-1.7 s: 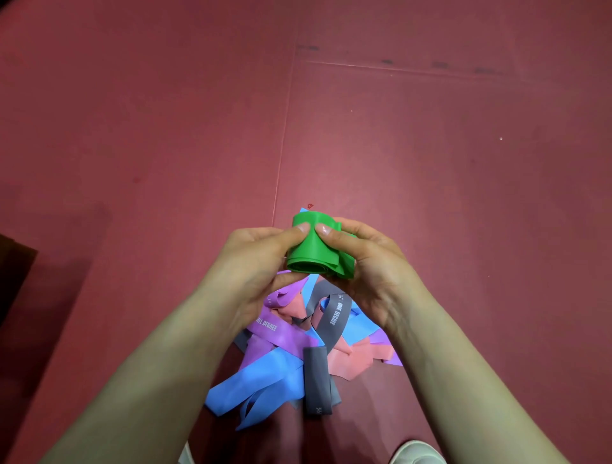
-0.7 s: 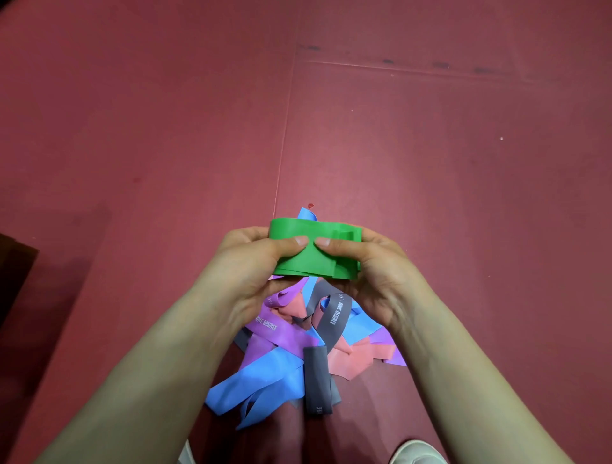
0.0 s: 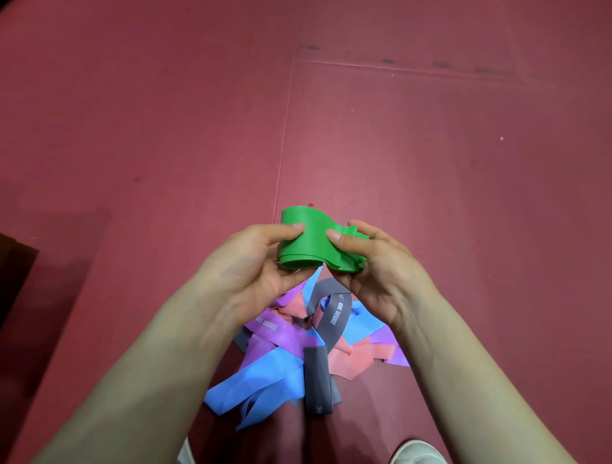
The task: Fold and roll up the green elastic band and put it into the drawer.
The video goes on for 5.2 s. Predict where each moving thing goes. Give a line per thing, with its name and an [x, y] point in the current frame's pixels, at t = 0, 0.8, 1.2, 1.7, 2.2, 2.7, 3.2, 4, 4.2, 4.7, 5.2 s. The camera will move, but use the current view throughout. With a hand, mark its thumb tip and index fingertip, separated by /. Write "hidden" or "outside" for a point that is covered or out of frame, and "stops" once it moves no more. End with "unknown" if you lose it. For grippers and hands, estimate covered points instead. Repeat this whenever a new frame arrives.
green elastic band: [316, 241] [317, 242] [323, 241] [316, 241] [317, 236] [322, 233] [311, 238] [290, 239] [290, 236] [306, 241] [302, 227]
left hand: [306, 232]/[317, 233] [291, 232]/[296, 238] [315, 235]/[309, 241] [301, 234]/[307, 240] [303, 222]/[307, 231] [302, 220]/[320, 236] [287, 217]/[308, 235] [278, 212]/[299, 225] [276, 211]/[302, 223] [295, 188]/[332, 222] [288, 224]/[308, 222]
right hand: [322, 236]/[336, 220] [319, 239]/[318, 232] [311, 240]/[317, 226] [309, 235]/[325, 226] [310, 229]/[315, 234] [310, 228]/[315, 229] [306, 242]/[316, 232] [299, 238]/[304, 229] [311, 226]/[311, 218] [302, 235]/[314, 232] [307, 239]/[316, 223]

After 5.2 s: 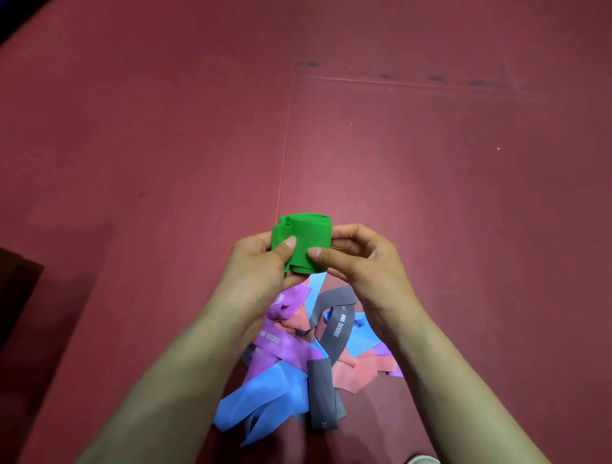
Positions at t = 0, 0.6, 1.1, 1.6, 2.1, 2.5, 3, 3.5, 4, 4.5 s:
green elastic band: [304, 242] [296, 242] [304, 246] [301, 247] [303, 239] [247, 272] hidden hidden hidden hidden
left hand: [291, 239]/[310, 237] [277, 236]/[295, 230] [300, 239]/[322, 239] [290, 244]/[317, 236] [294, 235]/[291, 234] [236, 274]/[251, 260] unknown
right hand: [310, 254]/[318, 238] [307, 253]/[317, 243] [303, 256]/[319, 247] [306, 257]/[308, 231] [301, 252]/[308, 239] [242, 290]/[259, 257] unknown

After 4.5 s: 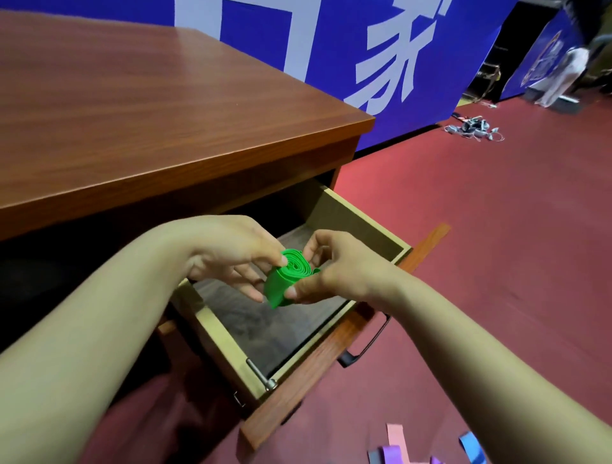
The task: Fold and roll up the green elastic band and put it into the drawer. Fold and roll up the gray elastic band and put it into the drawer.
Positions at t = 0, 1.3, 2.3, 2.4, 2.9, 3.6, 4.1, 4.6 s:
green elastic band: [289, 276] [273, 342] hidden hidden hidden hidden hidden hidden
left hand: [281, 264]/[292, 272] [265, 320]/[273, 311] outside outside outside outside outside outside
right hand: [290, 296]/[306, 263] [308, 289]/[314, 278] outside outside outside outside outside outside

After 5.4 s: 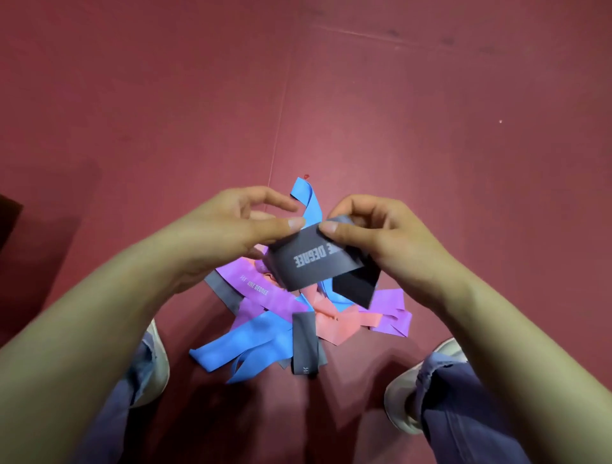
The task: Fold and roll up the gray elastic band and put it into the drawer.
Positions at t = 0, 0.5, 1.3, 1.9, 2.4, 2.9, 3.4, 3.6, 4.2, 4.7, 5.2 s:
gray elastic band: [318, 256] [316, 233] [299, 261] [287, 298] [282, 279] [280, 243] [273, 203] [278, 189] [294, 231] [290, 228] [274, 213]
gray elastic band: [305, 342] [305, 342] [305, 342] [305, 346] [310, 334] [323, 261] [302, 237] [297, 226] [302, 239] [293, 231] [276, 216]
left hand: [305, 225]/[305, 216] [281, 252]/[275, 244] [304, 257]/[302, 251] [284, 283]/[282, 278] [278, 265]/[278, 263] [283, 229]/[279, 225] [278, 180]/[275, 185] [271, 176]/[279, 182] [282, 189]/[301, 201] [293, 193]/[306, 193] [273, 180]/[283, 184]
right hand: [320, 226]/[330, 234] [353, 211]/[364, 221] [332, 282]/[331, 280] [312, 336]/[304, 328] [321, 329]/[327, 321] [337, 265]/[338, 257] [312, 191]/[316, 198] [304, 199]/[314, 195] [307, 207]/[314, 206] [305, 194]/[318, 194] [284, 183]/[317, 161]

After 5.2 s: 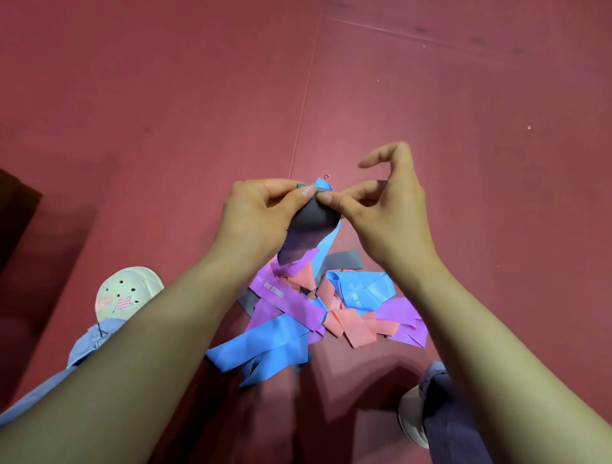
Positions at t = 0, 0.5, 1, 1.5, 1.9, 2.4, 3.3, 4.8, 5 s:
gray elastic band: [308, 222] [296, 262] [295, 271] [292, 275] [297, 271] [305, 271] [312, 239] [326, 222] [331, 218]
gray elastic band: [310, 225] [297, 263] [295, 272] [293, 276] [298, 272] [305, 271] [317, 243] [337, 218] [345, 213]
gray elastic band: [339, 261] [339, 261] [325, 255] [312, 255] [316, 253] [314, 255] hidden hidden hidden
left hand: [309, 188]/[319, 192] [294, 236]/[299, 231] [292, 247]/[297, 248] [288, 257]/[292, 259] [294, 255]/[297, 259] [300, 255]/[301, 265] [298, 212]/[307, 205] [327, 194]/[344, 190] [329, 191]/[345, 186]
right hand: [322, 192]/[360, 171] [342, 259]/[338, 254] [339, 266]/[346, 269] [332, 260]/[339, 270] [328, 265]/[336, 270] [321, 276]/[326, 276] [386, 218]/[390, 195] [362, 210]/[391, 219] [382, 203]/[405, 204]

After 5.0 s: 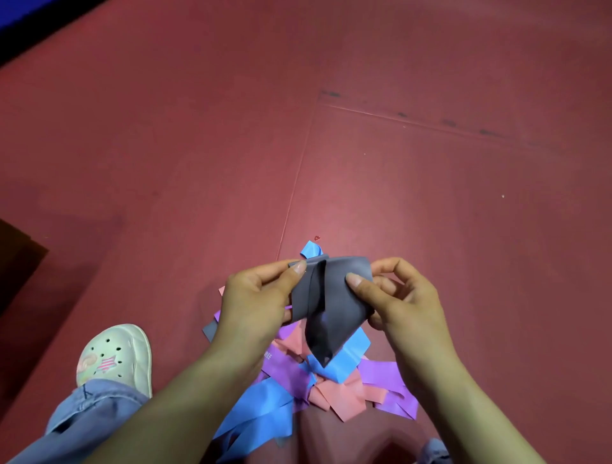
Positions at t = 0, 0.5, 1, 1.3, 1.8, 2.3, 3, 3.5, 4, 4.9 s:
gray elastic band: [304, 290] [306, 303] [321, 267] [320, 293] [322, 294] [320, 295] [316, 295] [272, 295] [205, 306] [261, 382]
gray elastic band: [312, 290] [309, 303] [323, 269] [323, 295] [323, 296] [321, 296] [316, 296] [272, 296] [205, 306] [262, 383]
gray elastic band: [339, 304] [333, 300] [324, 296] [330, 307] [324, 301] [321, 300] [316, 300] [273, 298] [205, 306] [264, 384]
left hand: [303, 265]/[316, 262] [312, 267]/[321, 262] [310, 262]/[322, 258] [312, 267]/[328, 264] [321, 274]/[330, 265] [322, 274]/[329, 266] [316, 276]/[317, 263] [268, 272]/[273, 269] [203, 284]/[203, 279] [262, 376]/[264, 375]
right hand: [348, 278]/[367, 281] [345, 273]/[346, 275] [331, 284]/[331, 280] [342, 275]/[344, 278] [344, 275]/[344, 278] [340, 274]/[341, 280] [335, 277]/[330, 265] [310, 292]/[310, 276] [285, 320]/[288, 312] [303, 357]/[305, 348]

